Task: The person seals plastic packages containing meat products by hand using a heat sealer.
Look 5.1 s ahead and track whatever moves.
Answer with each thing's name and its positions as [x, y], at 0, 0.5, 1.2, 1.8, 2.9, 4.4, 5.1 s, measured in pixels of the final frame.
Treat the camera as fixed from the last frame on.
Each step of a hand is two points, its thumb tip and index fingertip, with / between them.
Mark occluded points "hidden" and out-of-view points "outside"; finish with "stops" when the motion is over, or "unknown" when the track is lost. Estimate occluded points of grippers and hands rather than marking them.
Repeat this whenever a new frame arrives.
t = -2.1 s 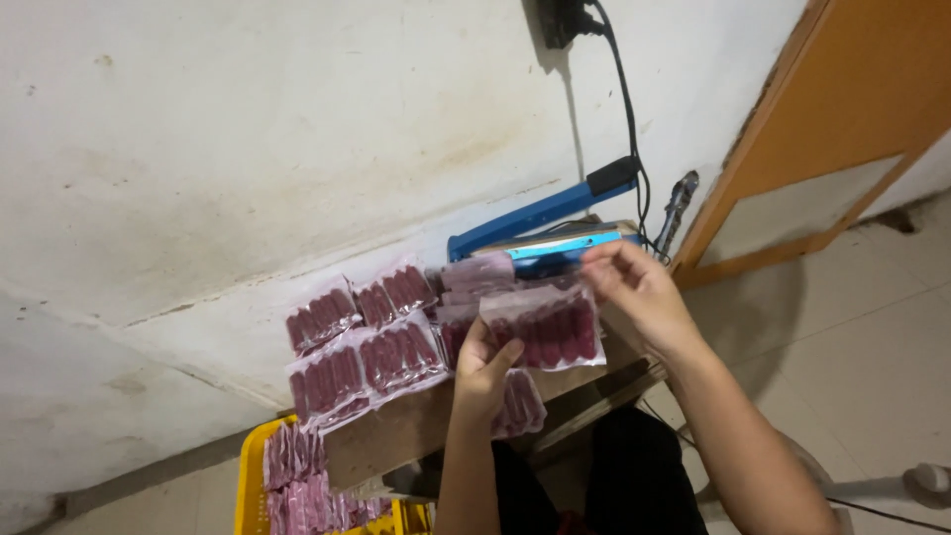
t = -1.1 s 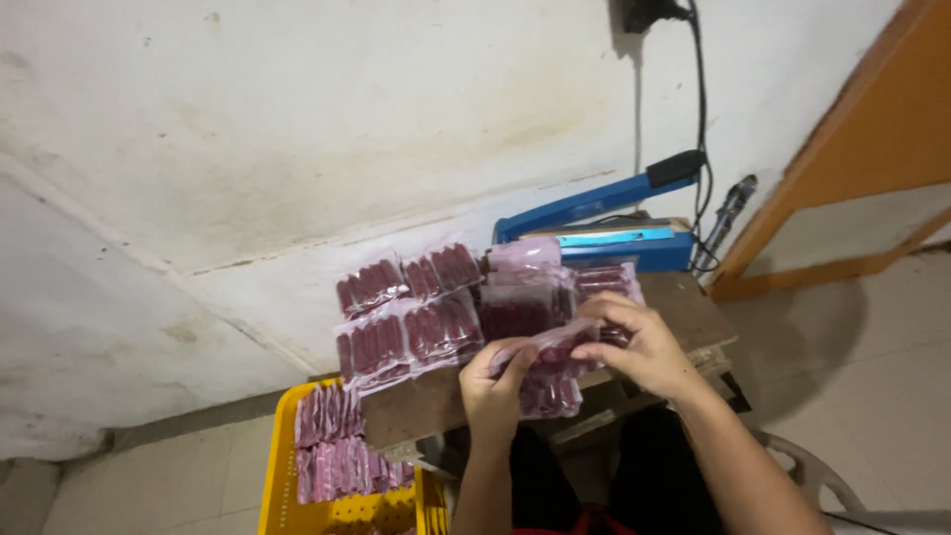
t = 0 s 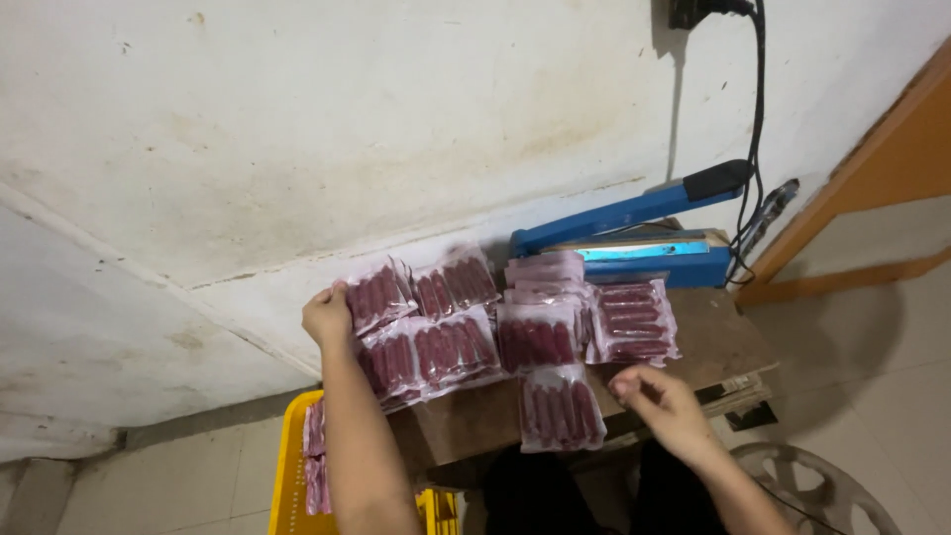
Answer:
plastic pack of red sausages: [562, 410] [560, 410] [545, 400] [569, 400] [632, 353] [624, 256] [629, 265]
left hand: [342, 282]/[338, 287] [351, 292]/[328, 283] [537, 406]/[513, 380] [537, 401]/[540, 404] [597, 332]/[605, 336] [668, 312]/[657, 258] [668, 309]/[658, 255]
right hand: [619, 384]/[612, 391] [586, 394]/[600, 379] [562, 378]/[576, 378] [613, 391]/[621, 389] [689, 332]/[686, 334] [716, 211]/[702, 167] [703, 228]/[691, 211]

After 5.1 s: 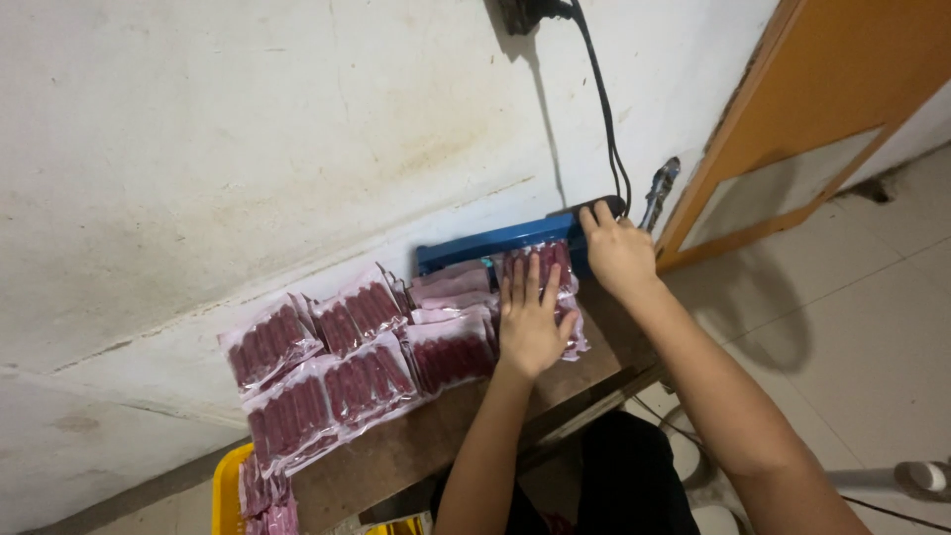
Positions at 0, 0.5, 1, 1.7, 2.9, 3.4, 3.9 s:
plastic pack of red sausages: [536, 273] [536, 272] [531, 265] [533, 273] [543, 309] [496, 393] [309, 423]
left hand: [577, 315]/[557, 264] [576, 313]/[557, 263] [574, 315]/[556, 264] [573, 313]/[549, 262] [542, 323]/[522, 302] [466, 381]/[464, 380] [281, 422]/[271, 426]
right hand: [596, 230]/[584, 214] [594, 233]/[584, 212] [609, 216]/[586, 184] [604, 242]/[587, 211] [571, 277]/[574, 260] [515, 365]/[514, 362] [492, 392]/[489, 380]

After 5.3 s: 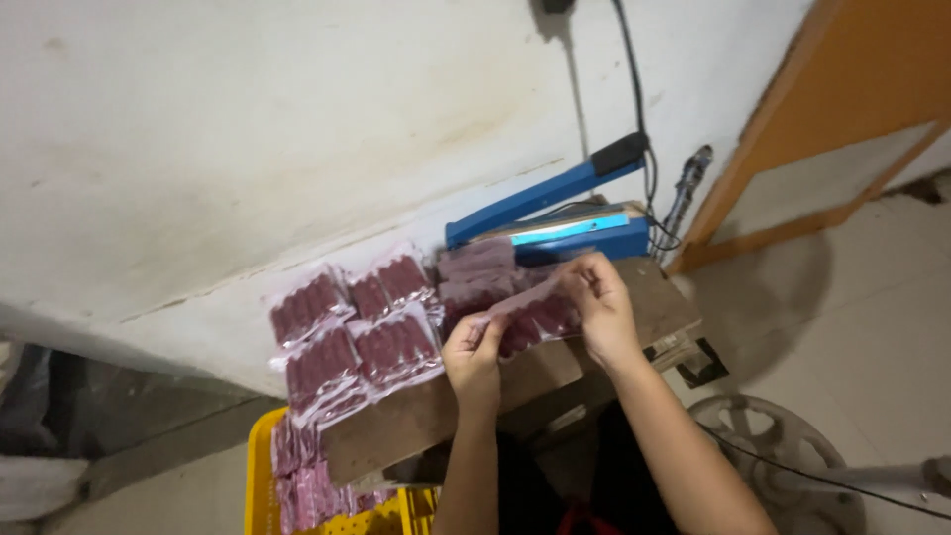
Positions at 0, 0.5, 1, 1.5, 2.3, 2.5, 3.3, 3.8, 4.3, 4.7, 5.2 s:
plastic pack of red sausages: [535, 315] [559, 261] [552, 248] [561, 246] [562, 252] [563, 251] [563, 248] [563, 250] [569, 244] [386, 346] [398, 339]
blue heat sealer arm with black grip: [548, 192] [548, 192] [548, 192] [552, 200] [549, 215] [549, 212] [548, 212] [550, 213] [553, 195] [545, 189] [545, 189]
left hand: [507, 316]/[504, 317] [530, 230]/[519, 242] [596, 284]/[579, 242] [600, 295]/[584, 246] [600, 291]/[584, 244] [599, 290]/[583, 245] [586, 274]/[564, 237] [547, 252]/[525, 254] [567, 254]/[552, 239] [376, 351]/[351, 342] [375, 341]/[345, 327]
right hand: [573, 272]/[565, 271] [597, 222]/[603, 228] [586, 215]/[596, 220] [623, 191]/[610, 161] [618, 223]/[606, 189] [618, 219]/[606, 185] [630, 224]/[613, 193] [632, 226]/[616, 193] [623, 215]/[625, 172] [517, 291]/[527, 279] [507, 284]/[519, 280]

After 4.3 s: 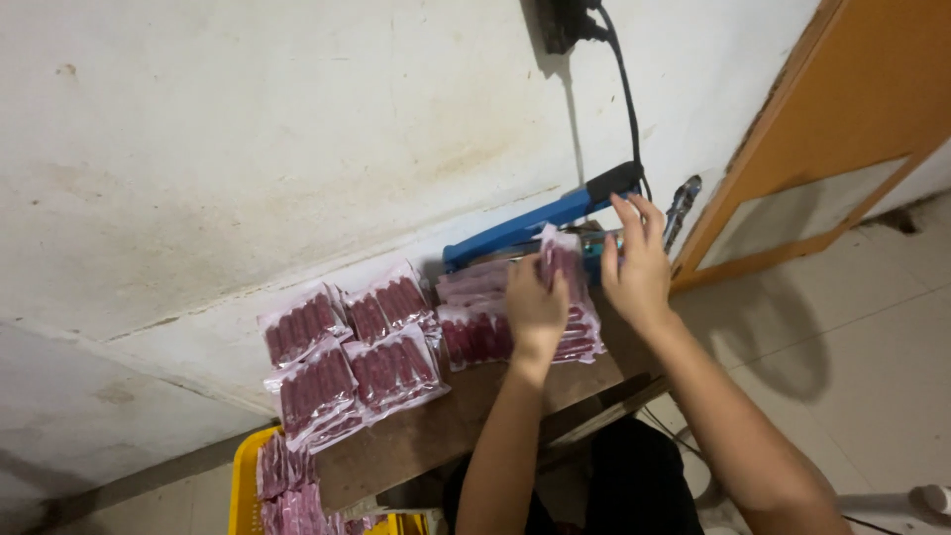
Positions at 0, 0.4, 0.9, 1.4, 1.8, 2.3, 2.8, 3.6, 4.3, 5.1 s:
plastic pack of red sausages: [559, 265] [376, 362] [390, 355] [395, 354] [383, 357] stops
plastic pack of red sausages: [475, 336] [475, 336] [466, 332] [459, 326] [504, 320] [552, 292] [548, 254] stops
left hand: [557, 274]/[543, 259] [365, 368]/[340, 359] [365, 358]/[335, 343] [403, 356]/[352, 335] [466, 332]/[450, 308] [527, 261]/[516, 269] [571, 284]/[561, 248] [587, 311]/[571, 260] stops
right hand: [611, 238]/[613, 197] [507, 310]/[517, 298] [498, 302]/[509, 298] [486, 307]/[487, 302] [532, 285]/[527, 282] [588, 266]/[591, 270] [582, 237]/[584, 242] [599, 227]/[590, 207] [598, 231]/[590, 208] [609, 215]/[598, 194]

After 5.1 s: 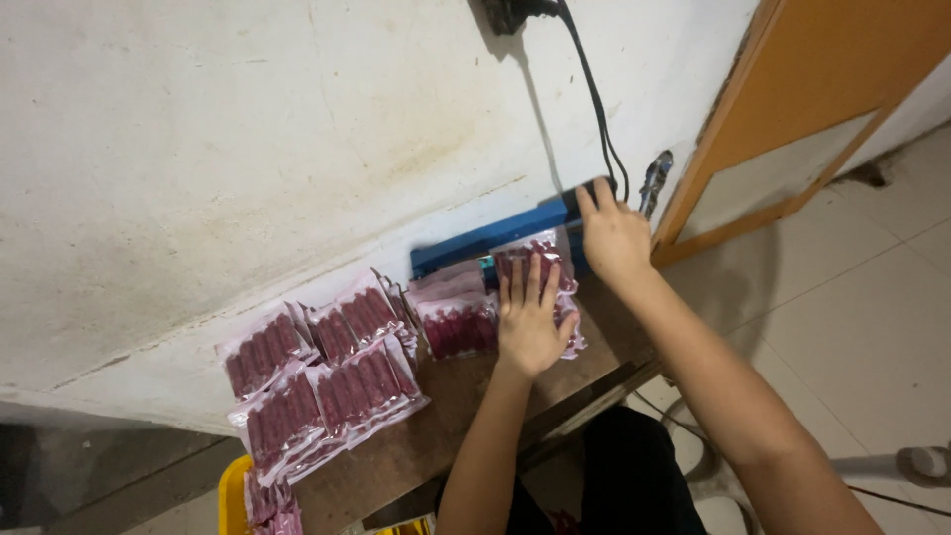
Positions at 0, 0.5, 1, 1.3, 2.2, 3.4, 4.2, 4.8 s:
plastic pack of red sausages: [532, 266] [537, 270] [536, 267] [444, 303] [343, 314] stops
plastic pack of red sausages: [459, 327] [459, 327] [459, 327] [459, 327] [421, 337] [528, 258] [525, 256] [528, 265]
left hand: [578, 318]/[557, 264] [531, 287]/[500, 263] [530, 268]/[497, 250] [435, 316]/[408, 301] [443, 344]/[373, 319] [495, 234]/[483, 252] [561, 305]/[543, 257] [562, 305]/[544, 258]
right hand: [593, 214]/[578, 190] [594, 230]/[582, 204] [594, 222]/[575, 178] [551, 251]/[550, 235] [455, 300]/[456, 298] [556, 228]/[563, 234] [575, 200]/[562, 168] [582, 235]/[568, 207]

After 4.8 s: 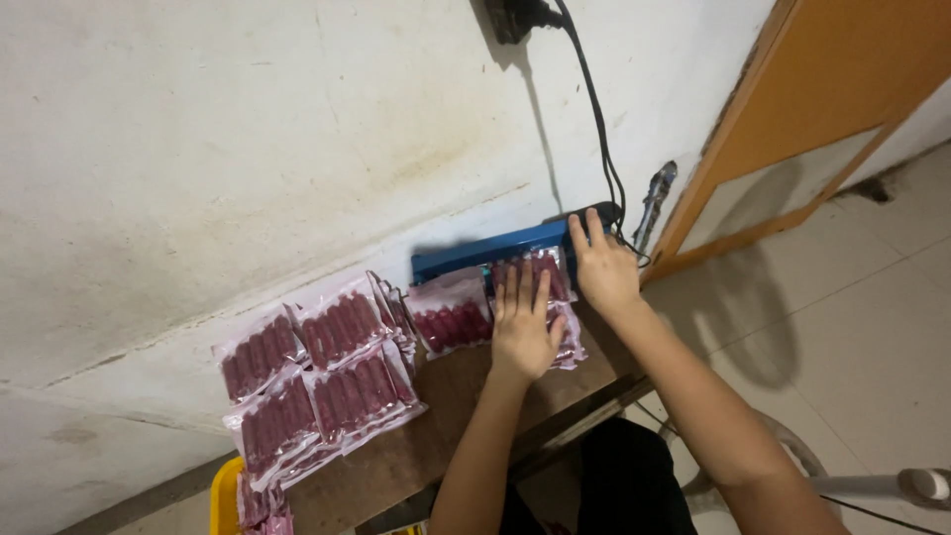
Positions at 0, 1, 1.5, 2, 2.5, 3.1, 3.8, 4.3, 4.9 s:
plastic pack of red sausages: [530, 278] [529, 274] [538, 280] [531, 274] [408, 342] [351, 377] [343, 383] stops
plastic pack of red sausages: [452, 317] [452, 317] [452, 317] [452, 317] [452, 317] [436, 321] [485, 347] [510, 283] [505, 266]
blue heat sealer arm with black grip: [516, 241] [515, 227] [517, 241] [518, 232] [503, 221] stops
left hand: [564, 319]/[547, 270] [563, 319]/[547, 272] [525, 286]/[508, 267] [517, 275]/[497, 288] [383, 351]/[356, 350] [326, 391]/[320, 383] [456, 324]/[457, 322] [477, 259]/[466, 274] [554, 321]/[527, 276]
right hand: [586, 248]/[573, 219] [596, 224]/[578, 192] [599, 248]/[581, 217] [602, 240]/[582, 199] [544, 271]/[535, 243] [466, 286]/[470, 276] [511, 277]/[512, 276] [544, 245]/[551, 248] [549, 236]/[559, 235]

